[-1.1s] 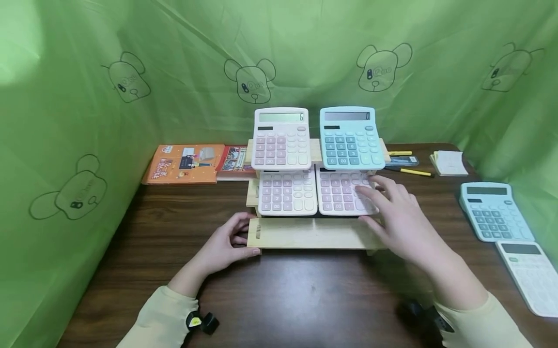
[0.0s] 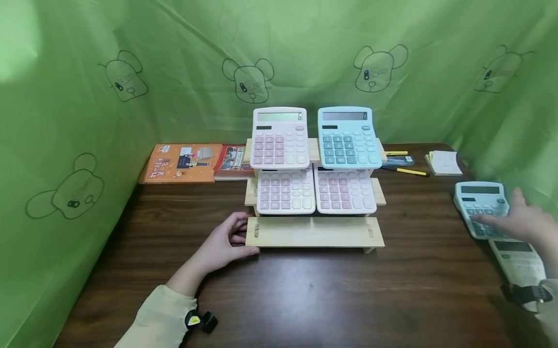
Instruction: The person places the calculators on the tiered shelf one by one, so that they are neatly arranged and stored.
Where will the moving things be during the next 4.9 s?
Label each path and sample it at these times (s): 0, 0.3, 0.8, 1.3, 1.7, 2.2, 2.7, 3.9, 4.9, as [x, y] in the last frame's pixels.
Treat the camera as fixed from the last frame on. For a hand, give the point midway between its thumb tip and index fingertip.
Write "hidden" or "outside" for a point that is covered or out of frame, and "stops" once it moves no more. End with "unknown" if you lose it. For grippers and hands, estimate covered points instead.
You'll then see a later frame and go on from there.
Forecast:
light blue calculator: [486, 210] [484, 210] [471, 207] [452, 204] [445, 229] [411, 260] [364, 261] [332, 243] [301, 229]
right hand: [504, 201] [490, 204] [474, 203] [453, 202] [440, 226] [406, 265] [362, 271] [340, 260] [316, 249]

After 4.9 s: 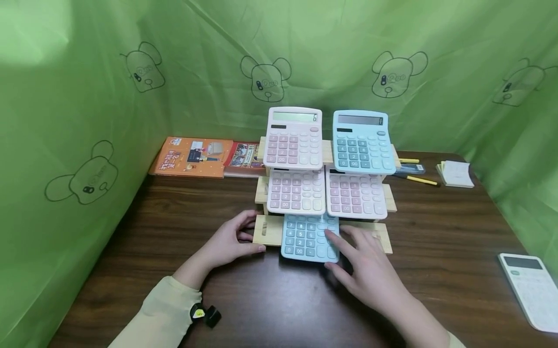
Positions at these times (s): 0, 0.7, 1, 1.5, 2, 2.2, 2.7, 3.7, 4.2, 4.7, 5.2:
light blue calculator: [311, 230] [294, 227] stops
white calculator: [534, 290] [534, 290] [534, 290] [534, 290] [534, 290] [534, 290] [534, 290] [506, 275] [431, 254] [379, 254] [364, 242]
right hand: [325, 251] [307, 246] [307, 246] [310, 247] [354, 259] [392, 251] [510, 267] [507, 268] [428, 257] [377, 258] [360, 248]

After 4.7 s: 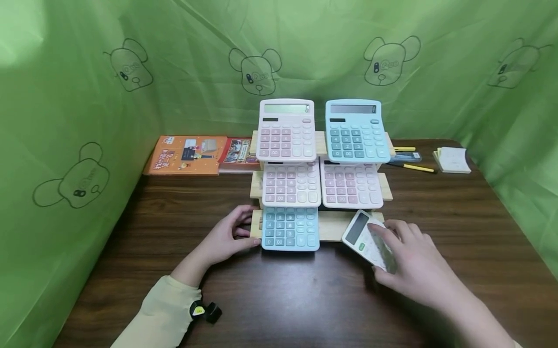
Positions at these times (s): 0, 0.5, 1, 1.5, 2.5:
white calculator: [373, 244] [358, 232] [356, 233] [356, 230] [357, 226]
right hand: [374, 248] [357, 239] [357, 249] stops

